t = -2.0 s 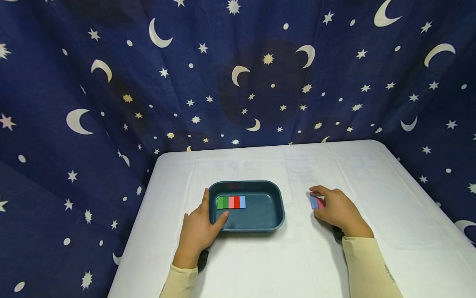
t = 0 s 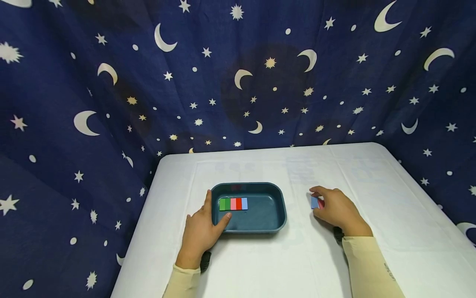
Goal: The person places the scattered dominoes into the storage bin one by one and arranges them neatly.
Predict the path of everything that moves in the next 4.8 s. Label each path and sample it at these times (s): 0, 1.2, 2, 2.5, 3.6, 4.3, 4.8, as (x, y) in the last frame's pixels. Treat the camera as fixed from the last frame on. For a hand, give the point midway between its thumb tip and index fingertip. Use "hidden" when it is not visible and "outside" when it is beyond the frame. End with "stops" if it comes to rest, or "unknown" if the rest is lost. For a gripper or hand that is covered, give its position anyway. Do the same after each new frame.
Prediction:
light blue domino: (315, 202) (279, 177) (247, 177) (243, 196) (249, 203) stops
right hand: (323, 201) (285, 173) (253, 176) (248, 194) (254, 201) stops

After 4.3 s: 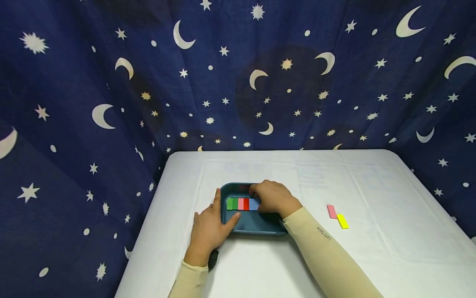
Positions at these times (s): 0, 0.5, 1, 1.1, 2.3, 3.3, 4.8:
right hand: (262, 203) (261, 204) (262, 198) (265, 196) (315, 199) (331, 205) (341, 210)

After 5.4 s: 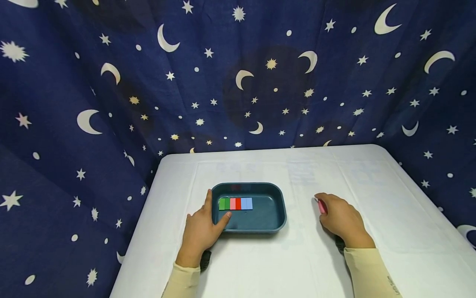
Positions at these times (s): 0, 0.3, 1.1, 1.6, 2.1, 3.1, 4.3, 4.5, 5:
pink domino: (322, 207) (322, 207) (321, 205) (320, 206) (315, 202) (261, 171) (251, 198) (252, 199) (254, 203)
right hand: (329, 205) (329, 205) (328, 203) (327, 204) (321, 196) (269, 167) (256, 198) (258, 198) (261, 200)

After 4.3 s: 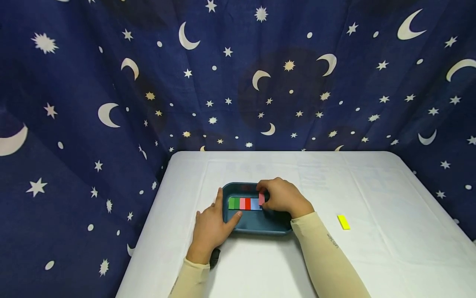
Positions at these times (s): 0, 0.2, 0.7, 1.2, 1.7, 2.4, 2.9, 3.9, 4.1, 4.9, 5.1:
right hand: (268, 199) (269, 199) (272, 202) (271, 203) (269, 203) (273, 198) (298, 190) (325, 202) (325, 203) (351, 208) (354, 213)

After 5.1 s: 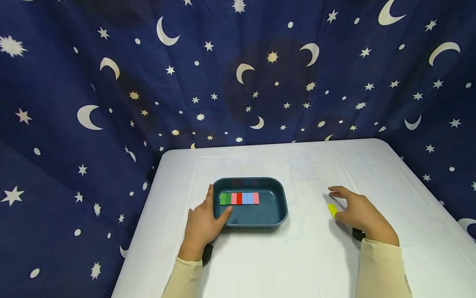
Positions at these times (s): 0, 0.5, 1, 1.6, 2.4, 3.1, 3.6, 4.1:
yellow domino: (333, 210) (333, 210) (332, 209) (330, 207) (324, 202) (295, 180) (269, 172) (248, 179)
right hand: (342, 202) (343, 205) (342, 207) (339, 205) (331, 201) (303, 180) (278, 171) (259, 180)

